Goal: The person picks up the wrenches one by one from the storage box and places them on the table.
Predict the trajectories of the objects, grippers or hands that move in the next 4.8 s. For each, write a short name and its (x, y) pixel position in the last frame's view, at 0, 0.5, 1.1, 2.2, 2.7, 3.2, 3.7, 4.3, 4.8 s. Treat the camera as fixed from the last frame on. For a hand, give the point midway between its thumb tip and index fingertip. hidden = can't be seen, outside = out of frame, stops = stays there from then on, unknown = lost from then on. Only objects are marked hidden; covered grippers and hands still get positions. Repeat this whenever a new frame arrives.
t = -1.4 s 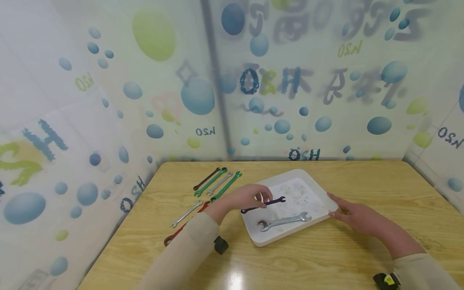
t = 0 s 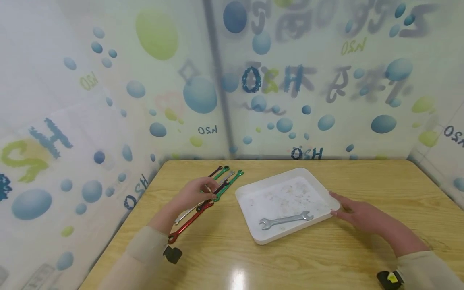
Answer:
purple wrench: (215, 192) (194, 198) (181, 203) (180, 209) stops
left hand: (214, 193) (195, 195) (182, 201) (182, 205) (184, 200) (199, 192) (221, 194) (253, 198) (275, 207)

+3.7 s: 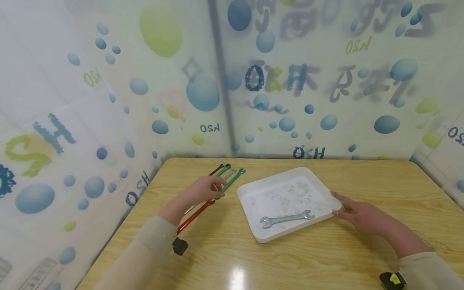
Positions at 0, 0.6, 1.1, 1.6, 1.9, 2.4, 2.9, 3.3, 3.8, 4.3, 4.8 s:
large silver open-end wrench: (287, 218) (287, 218) (287, 218) (287, 218) (287, 218) (287, 218) (287, 219) (287, 219) (287, 220) (284, 216) (281, 208)
left hand: (223, 192) (254, 196) (277, 206) (284, 219) (286, 220) (285, 220) (285, 221) (285, 220) (284, 221) (280, 217) (278, 210)

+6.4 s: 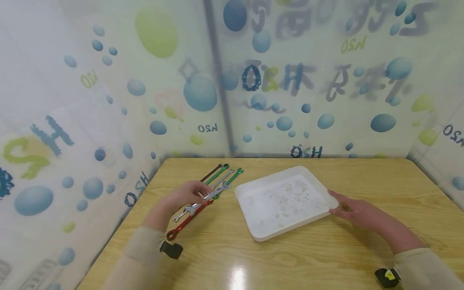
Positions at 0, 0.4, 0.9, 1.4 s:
large silver open-end wrench: (207, 197) (188, 196) (177, 196) (176, 198)
left hand: (205, 198) (188, 196) (176, 197) (173, 198)

